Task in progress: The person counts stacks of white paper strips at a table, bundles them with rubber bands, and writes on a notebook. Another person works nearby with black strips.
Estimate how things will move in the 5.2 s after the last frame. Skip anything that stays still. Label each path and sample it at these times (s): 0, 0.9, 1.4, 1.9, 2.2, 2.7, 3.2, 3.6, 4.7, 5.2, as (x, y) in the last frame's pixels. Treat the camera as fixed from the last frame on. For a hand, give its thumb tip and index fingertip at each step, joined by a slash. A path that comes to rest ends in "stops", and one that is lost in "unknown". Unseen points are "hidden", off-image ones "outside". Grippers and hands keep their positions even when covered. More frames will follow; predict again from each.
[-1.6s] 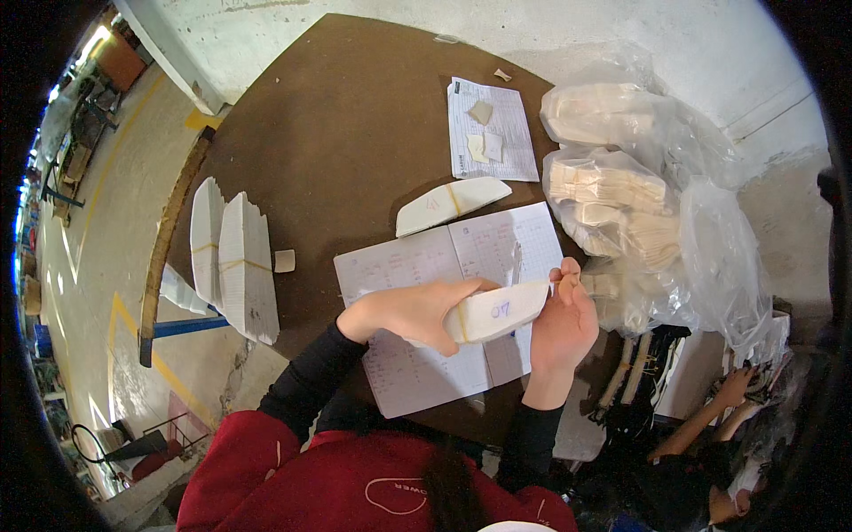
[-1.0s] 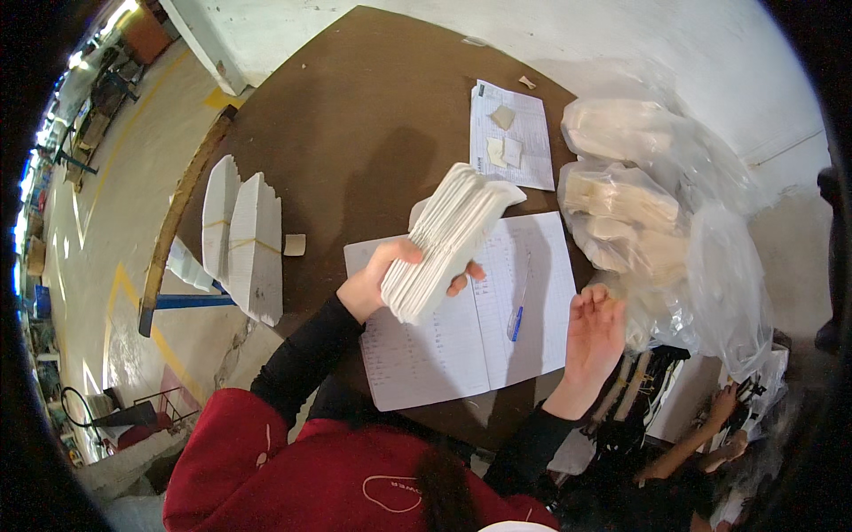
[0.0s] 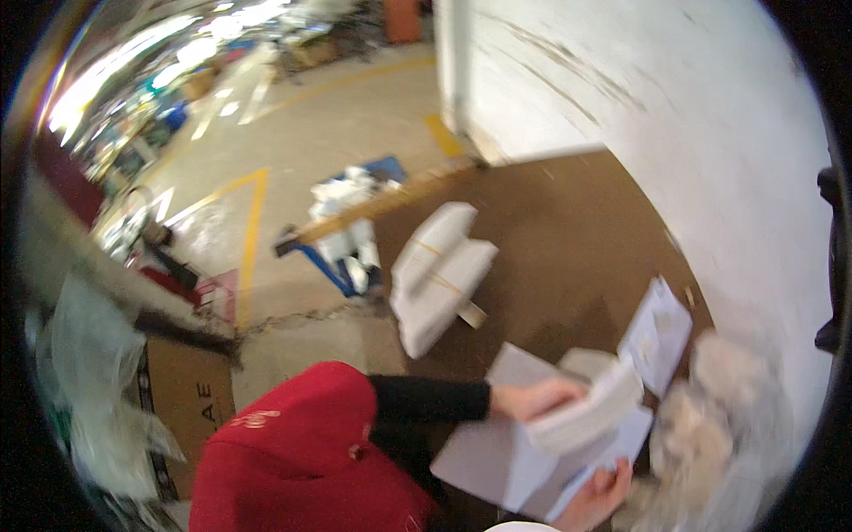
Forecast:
stack of white paper strips: (588, 410) (609, 447) (601, 442) (587, 438) (593, 424) (591, 423) stops
left hand: (585, 398)/(598, 413) (577, 452)/(615, 419) (556, 465)/(589, 416) (547, 469)/(583, 432) (554, 455)/(585, 415) (553, 454)/(584, 417) (556, 454)/(584, 411) stops
right hand: (604, 464)/(609, 458) (579, 434)/(611, 425) (573, 431)/(609, 427) (569, 434)/(608, 424) (601, 445)/(655, 457) (591, 444)/(657, 462) (606, 447)/(636, 437) (604, 447)/(620, 432) (583, 441)/(603, 433) (583, 440)/(604, 431)

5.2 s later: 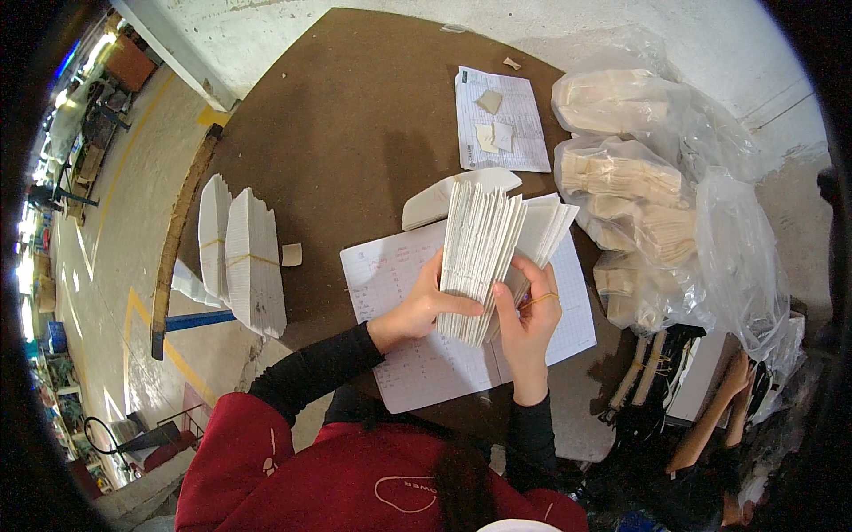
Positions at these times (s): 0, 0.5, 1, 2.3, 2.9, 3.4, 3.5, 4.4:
stack of white paper strips: (486, 259) (487, 260) (486, 262) (481, 262) (461, 244) (449, 232) (428, 229) (433, 231)
smaller stack of white paper strips: hidden hidden hidden hidden hidden hidden (534, 231) (567, 240)
yellow rubber band: (541, 299) (543, 300) (544, 298) (545, 297) (521, 289) (502, 283) (533, 287) (584, 280)
left hand: (479, 312)/(477, 248) (481, 313)/(478, 245) (483, 317)/(483, 247) (474, 313)/(478, 255) (459, 306)/(473, 264) (424, 278)/(442, 241) (431, 273)/(447, 233) (438, 271)/(448, 223)
right hand: (496, 285)/(512, 259) (506, 284)/(512, 269) (500, 283)/(514, 271) (503, 279)/(511, 263) (481, 281)/(500, 257) (474, 280)/(523, 230) (501, 279)/(564, 238) (561, 278)/(580, 258)

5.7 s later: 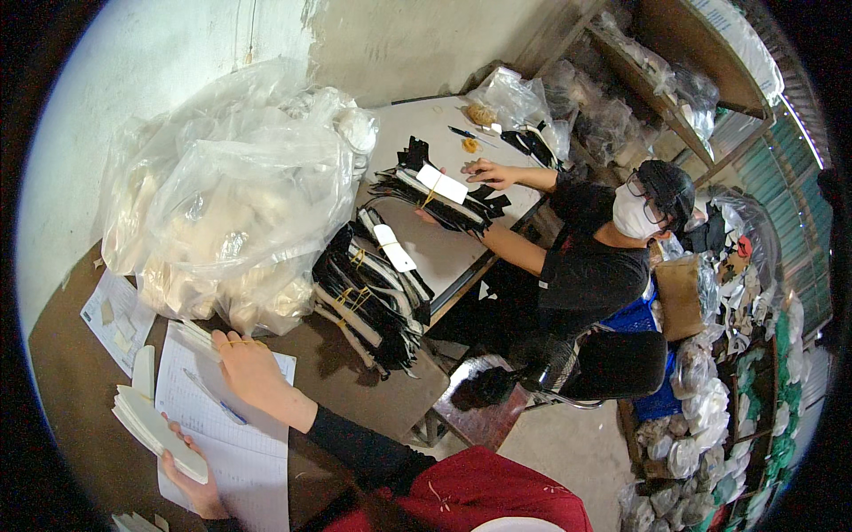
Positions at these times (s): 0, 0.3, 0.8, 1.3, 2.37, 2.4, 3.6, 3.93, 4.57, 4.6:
stack of white paper strips: (160, 432) (160, 434) (161, 433) (161, 432) (165, 435) (166, 434) (187, 426) (196, 410) (193, 436) (194, 441)
smaller stack of white paper strips: (200, 339) (205, 338) (202, 339) (203, 341) (209, 368) (203, 370) hidden hidden hidden hidden
left hand: (163, 447)/(159, 420) (166, 448)/(161, 422) (170, 447)/(161, 415) (172, 447)/(162, 415) (185, 453)/(174, 417) (187, 452)/(175, 416) (225, 442)/(177, 415) (231, 449)/(181, 403) (197, 468)/(166, 440) (197, 472)/(166, 444)
right hand: (229, 363)/(223, 337) (229, 365)/(224, 337) (229, 365)/(224, 336) (232, 366)/(227, 340) (231, 391)/(218, 365) (226, 396)/(214, 369) (217, 466)/(176, 411) (212, 469)/(185, 389) (217, 449)/(185, 394) (220, 449)/(186, 400)

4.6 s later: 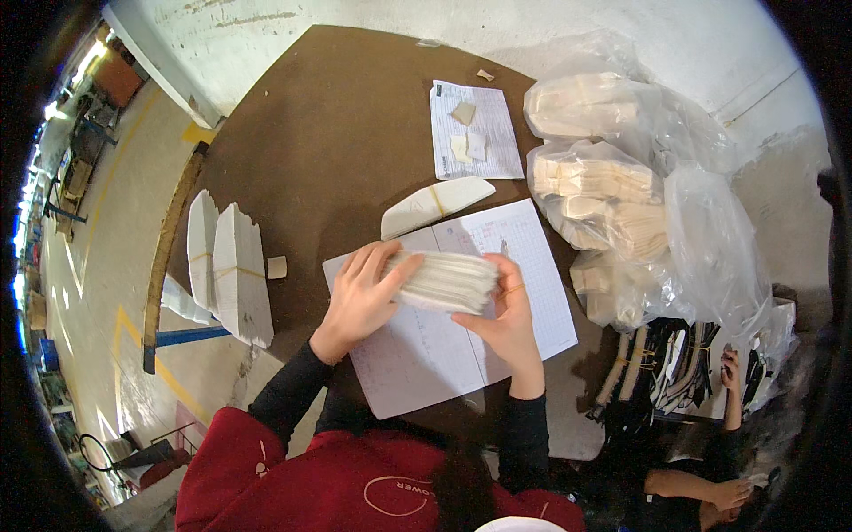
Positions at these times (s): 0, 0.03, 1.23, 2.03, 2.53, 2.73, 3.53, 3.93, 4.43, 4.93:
stack of white paper strips: (443, 282) (436, 284) (373, 303) (395, 301) (404, 300) (395, 288) (467, 298) (481, 281) (470, 267) (473, 270)
yellow rubber band: hidden hidden (425, 298) hidden hidden hidden hidden hidden (535, 296) (536, 304)
left hand: (392, 291)/(416, 253) (385, 292)/(411, 255) (361, 325)/(355, 276) (367, 331)/(365, 284) (388, 329)/(385, 277) (375, 316)/(371, 265) (442, 275)/(465, 286) (471, 335)/(476, 279) (470, 320)/(471, 265) (473, 321)/(469, 265)
right hand: (451, 316)/(485, 255) (450, 317)/(477, 258) (397, 322)/(401, 279) (612, 310)/(669, 340) (657, 333)/(660, 357) (584, 312)/(647, 332) (468, 296)/(488, 253) (479, 290)/(528, 241) (487, 288)/(519, 248) (507, 284)/(510, 270)

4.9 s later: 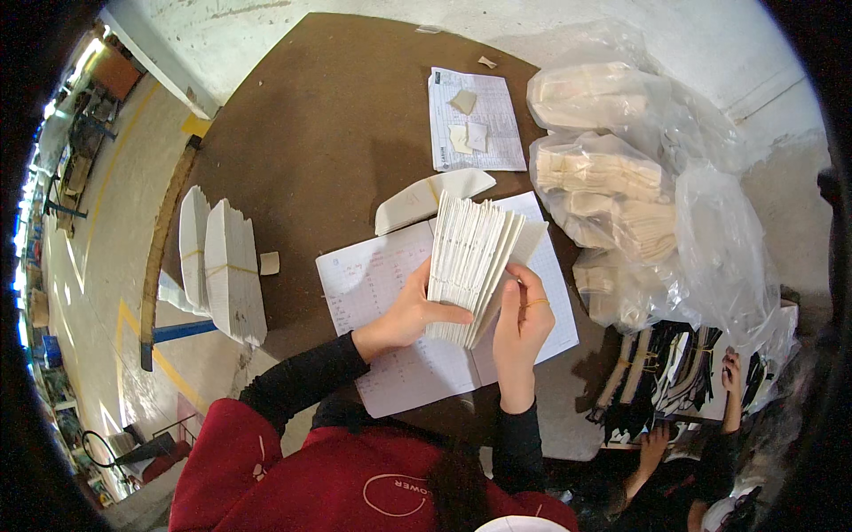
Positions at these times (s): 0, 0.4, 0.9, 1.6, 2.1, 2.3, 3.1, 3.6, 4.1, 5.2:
right hand: (507, 282)/(510, 267) (511, 286)/(517, 266) (492, 285)/(500, 267) (502, 281)/(504, 270) (505, 286)/(524, 270) (501, 283)/(510, 272) (490, 288)/(510, 273) stops

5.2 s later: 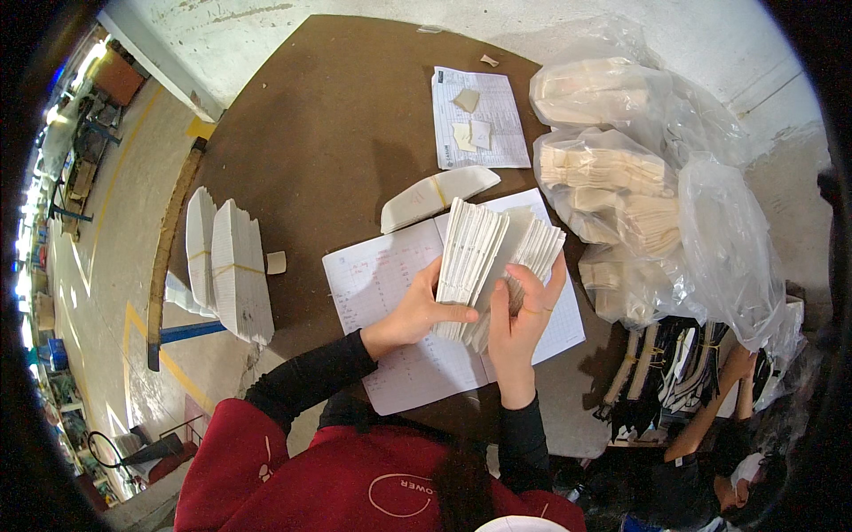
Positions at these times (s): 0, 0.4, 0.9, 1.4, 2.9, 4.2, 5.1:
stack of white paper strips: (469, 266) (467, 265) (439, 251) (446, 251) (479, 266) (480, 275) (480, 277)
smaller stack of white paper strips: hidden hidden (570, 267) (559, 281) (551, 278) stops
left hand: (477, 319)/(472, 257) (476, 316)/(474, 258) (463, 290)/(466, 256) (466, 292)/(476, 253) (479, 319)/(475, 255) (477, 324)/(478, 259) (479, 327)/(480, 257)
right hand: (495, 283)/(504, 266) (492, 287)/(511, 261) (547, 301)/(587, 272) (545, 292)/(576, 251) (502, 286)/(500, 275) (503, 287)/(508, 278) (510, 284)/(522, 277)

